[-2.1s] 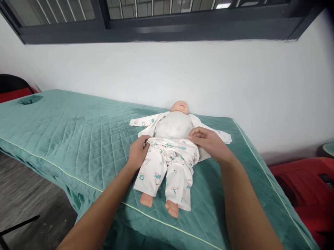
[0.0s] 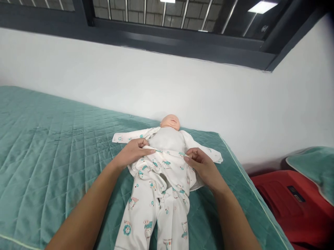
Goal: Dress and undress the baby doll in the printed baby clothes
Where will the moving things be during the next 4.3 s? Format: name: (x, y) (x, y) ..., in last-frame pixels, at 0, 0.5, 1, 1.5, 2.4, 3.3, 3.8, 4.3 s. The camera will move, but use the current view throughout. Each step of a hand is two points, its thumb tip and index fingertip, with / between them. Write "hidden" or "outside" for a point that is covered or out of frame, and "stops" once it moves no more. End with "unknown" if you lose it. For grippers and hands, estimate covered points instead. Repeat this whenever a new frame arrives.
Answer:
baby doll: (168, 139) (168, 139) (168, 139) (168, 139) (168, 139) (169, 138) (168, 137) (169, 131)
left hand: (156, 151)/(144, 150) (147, 161)/(142, 161) (145, 153)/(142, 151) (143, 162)/(143, 155) (151, 162)/(154, 157) (155, 157)/(160, 152) (152, 156)/(150, 156) unknown
right hand: (186, 157)/(187, 156) (187, 170)/(188, 167) (189, 168)/(187, 166) (187, 168)/(184, 165) (185, 165)/(180, 162) (186, 161)/(182, 161) (187, 163)/(183, 163) (188, 157)/(188, 156)

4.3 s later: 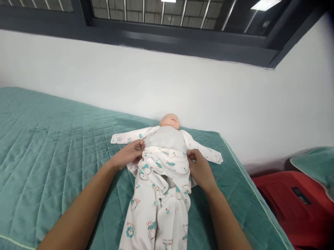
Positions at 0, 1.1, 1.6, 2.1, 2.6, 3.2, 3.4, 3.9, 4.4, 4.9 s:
white printed baby shirt: (190, 142) (190, 142) (190, 142) (187, 137) (191, 146) (198, 160) (196, 156) (191, 140) (206, 154) (208, 156)
right hand: (187, 157)/(187, 156) (179, 159)/(186, 162) (181, 140)/(185, 147) (188, 143)/(190, 144) (191, 150)/(195, 156) (209, 152)/(210, 153) (200, 146)/(199, 146) (192, 146)/(190, 144) (189, 147)/(187, 139) (188, 147)/(186, 140)

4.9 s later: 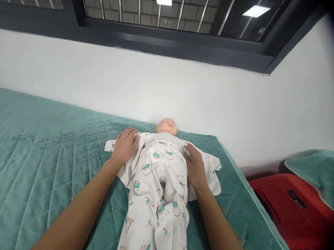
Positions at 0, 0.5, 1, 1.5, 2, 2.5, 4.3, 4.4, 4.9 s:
white printed baby shirt: (207, 165) (203, 158) stops
left hand: (139, 137)/(139, 132) (152, 144)/(154, 145) (153, 148)/(153, 146) (151, 144)/(150, 149) (154, 146)/(150, 149) (150, 143)/(148, 147) unknown
right hand: (185, 154)/(184, 147) (181, 152)/(180, 150) (179, 153)/(180, 155) (179, 153)/(180, 153) (177, 154)/(177, 153) (178, 150)/(183, 159) (185, 165)/(189, 168) (186, 163)/(189, 166) (187, 167)/(186, 169)

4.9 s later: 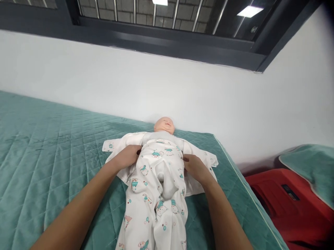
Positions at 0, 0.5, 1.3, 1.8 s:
left hand: (142, 156)/(145, 157) (147, 160)/(154, 152) (155, 158)/(157, 152) (156, 155)/(156, 153)
right hand: (185, 164)/(183, 166) (178, 162)/(172, 158) stops

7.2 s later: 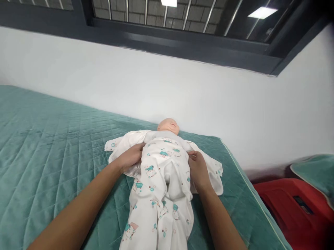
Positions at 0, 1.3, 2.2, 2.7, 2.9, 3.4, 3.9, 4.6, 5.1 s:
white printed baby pants: (162, 190) (161, 189) (158, 188) (160, 182) (158, 189) (153, 208) (154, 202) (148, 223) (156, 198)
left hand: (150, 154)/(157, 149) (142, 143)/(148, 141) (157, 139)/(154, 142) (157, 133)/(155, 134) (155, 135)/(159, 134) (131, 184)/(140, 171) outside outside outside

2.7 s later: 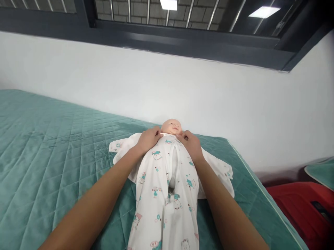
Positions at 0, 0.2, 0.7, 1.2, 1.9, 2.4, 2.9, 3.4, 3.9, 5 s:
white printed baby pants: (166, 187) (165, 194) (161, 218) (162, 211) (159, 238) (165, 207) (164, 211) (160, 234) (160, 231) (169, 207)
baby doll: (171, 130) (171, 130) (171, 130) (171, 130) (171, 130) (171, 130) (171, 130) (171, 130) (171, 130) (179, 136)
left hand: (162, 134)/(160, 136) (160, 136)/(164, 135) (136, 190)/(146, 176) outside outside outside outside outside outside (154, 201)/(159, 196)
right hand: (178, 135)/(182, 140) (184, 140)/(179, 138) (192, 220)/(188, 195) outside outside outside outside outside outside (191, 199)/(181, 194)

